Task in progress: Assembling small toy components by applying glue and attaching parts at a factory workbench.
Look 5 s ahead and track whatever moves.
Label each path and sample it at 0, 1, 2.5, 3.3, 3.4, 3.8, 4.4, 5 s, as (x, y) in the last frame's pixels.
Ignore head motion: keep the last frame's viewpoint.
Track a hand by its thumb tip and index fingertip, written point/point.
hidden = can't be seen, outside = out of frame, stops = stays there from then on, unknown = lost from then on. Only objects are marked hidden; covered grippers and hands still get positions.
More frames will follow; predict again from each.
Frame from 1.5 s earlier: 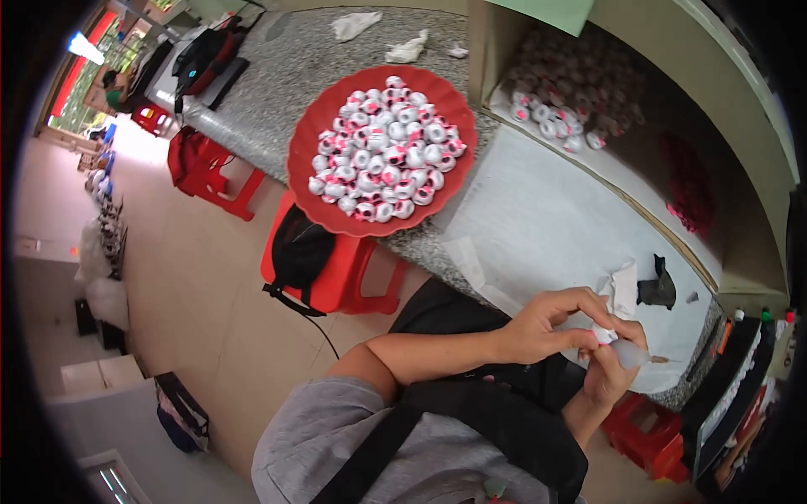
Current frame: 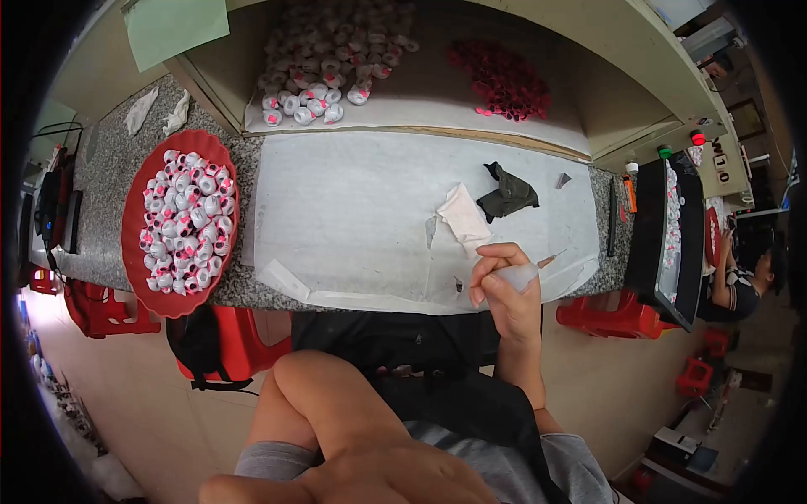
translucent glue bottle with needle tip: (514, 276) (516, 282) (504, 277) (528, 321) (513, 332) (497, 337) stops
left hand: outside outside (442, 79)/(451, 69) (403, 283)/(399, 244) (402, 280)/(397, 237) (406, 283)/(403, 238) unknown
right hand: (487, 278)/(483, 250) (484, 284)/(482, 258) (500, 291)/(503, 255) (513, 352)/(554, 296) (487, 368)/(540, 311) (456, 374)/(521, 323) (451, 377)/(518, 328) (459, 365)/(526, 331)

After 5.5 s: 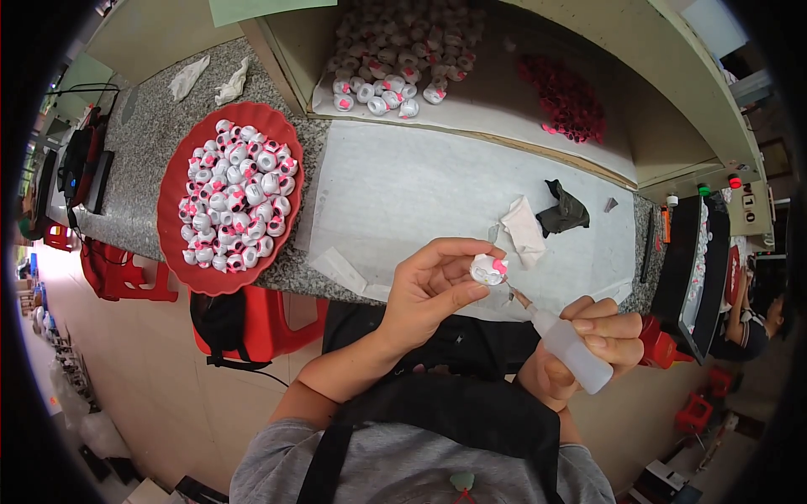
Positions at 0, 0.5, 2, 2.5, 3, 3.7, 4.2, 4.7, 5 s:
translucent glue bottle with needle tip: (572, 350) (567, 352) (553, 123) (563, 231) (534, 257) (524, 270) (524, 275) (528, 278) (531, 278)
white and pink toy shell: (488, 270) (491, 274) (431, 221) (451, 224) (476, 247) (476, 250) (485, 267) (486, 268) (487, 273)
small pink and black toy insert: hidden hidden hidden (509, 231) (479, 260) (475, 260) (481, 276) (483, 277) (485, 282)
left hand: (483, 292)/(485, 248) (487, 296)/(492, 253) (434, 241)/(423, 201) (452, 245)/(445, 205) (470, 263)/(472, 232) (469, 266)/(471, 234) (471, 282)/(480, 253) (476, 280)/(482, 258) (476, 283)/(483, 263)
right hand: (522, 370)/(593, 345) (528, 370)/(591, 344) (549, 130)/(561, 121) (521, 229)/(530, 223) (493, 263)/(500, 254) (485, 272)/(500, 242) (481, 284)/(489, 250) (487, 284)/(491, 256) (489, 287)/(494, 259)

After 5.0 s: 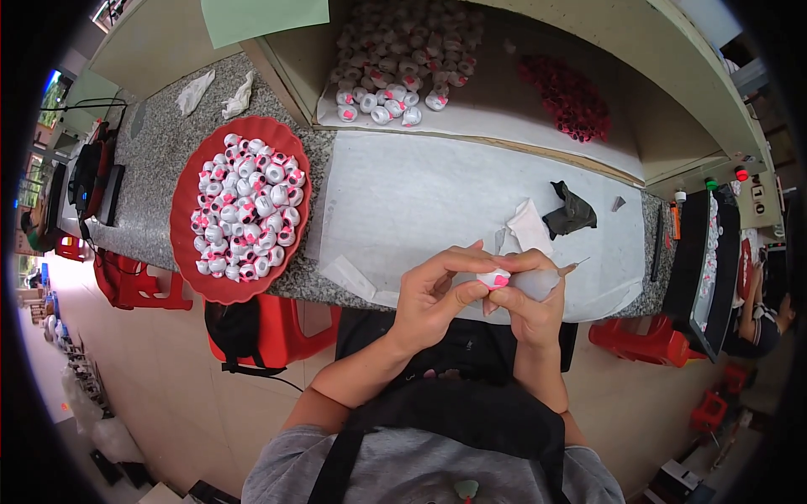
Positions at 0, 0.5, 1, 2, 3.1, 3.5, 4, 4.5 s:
translucent glue bottle with needle tip: (536, 281) (535, 287) (535, 287) (524, 279) (560, 278) (559, 278) (605, 284) (569, 336)
white and pink toy shell: hidden hidden hidden hidden hidden (523, 109) (474, 249) (482, 267)
left hand: (482, 288)/(489, 267) (478, 292)/(490, 265) (484, 292)/(493, 266) (465, 300)/(468, 275) (515, 37)/(515, 21) (534, 118)/(529, 103) (466, 272)/(467, 245) (478, 287)/(478, 247)
right hand: (495, 292)/(500, 263) (494, 293)/(495, 260) (498, 294)/(499, 262) (491, 283)/(495, 240) (532, 268)/(538, 249) (560, 281)/(561, 245) (597, 293)/(610, 267) (544, 356)/(588, 320)

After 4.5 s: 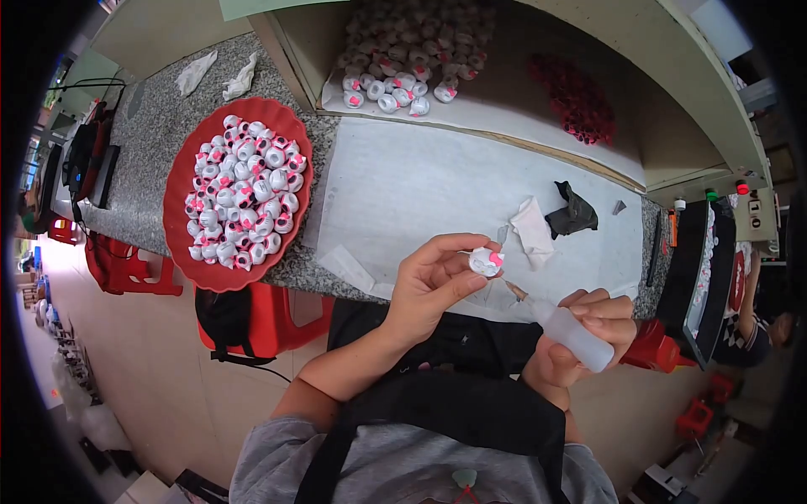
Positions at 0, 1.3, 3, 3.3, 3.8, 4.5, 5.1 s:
translucent glue bottle with needle tip: (574, 335) (563, 341) (588, 199) (579, 118) (531, 190) (563, 268) (549, 279)
white and pink toy shell: (485, 262) (489, 265) (432, 230) (457, 239) (453, 224) (473, 243) (491, 263)
small pink and black toy insert: hidden hidden hidden hidden (501, 185) (514, 260) (491, 276)
left hand: (481, 282)/(483, 241) (484, 286)/(485, 244) (441, 251)/(430, 212) (456, 260)/(448, 221) (453, 238)/(447, 202) (470, 262)/(464, 224) (481, 280)/(490, 251)
right hand: (549, 354)/(592, 319) (536, 352)/(581, 329) (575, 210)/(593, 195) (572, 126)/(578, 108) (513, 199)/(516, 190) (522, 265)/(527, 261) (507, 274)/(513, 268)

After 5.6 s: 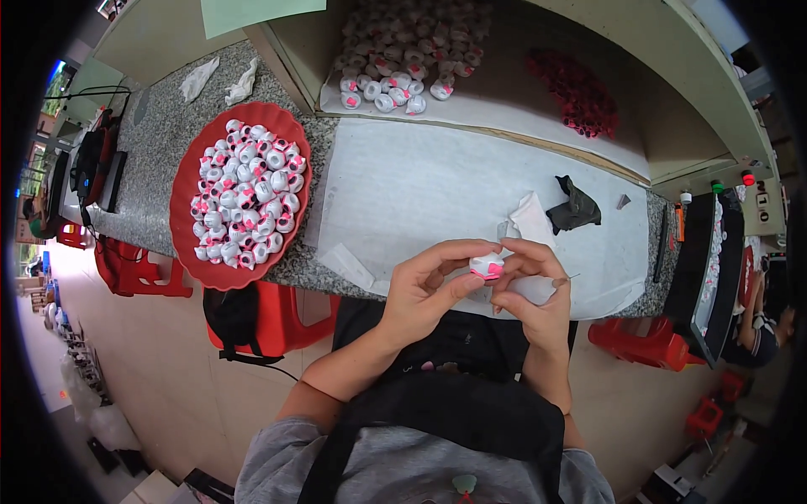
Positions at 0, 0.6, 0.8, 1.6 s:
white and pink toy shell: (487, 265) (497, 286) stops
small pink and black toy insert: (485, 276) (491, 293) stops
left hand: (477, 283)/(484, 248) (484, 298)/(490, 274) (485, 302)/(488, 279) (482, 303)/(490, 273)
right hand: (495, 292)/(508, 245) (494, 300)/(501, 267) (496, 304)/(501, 272) (498, 299)/(499, 263)

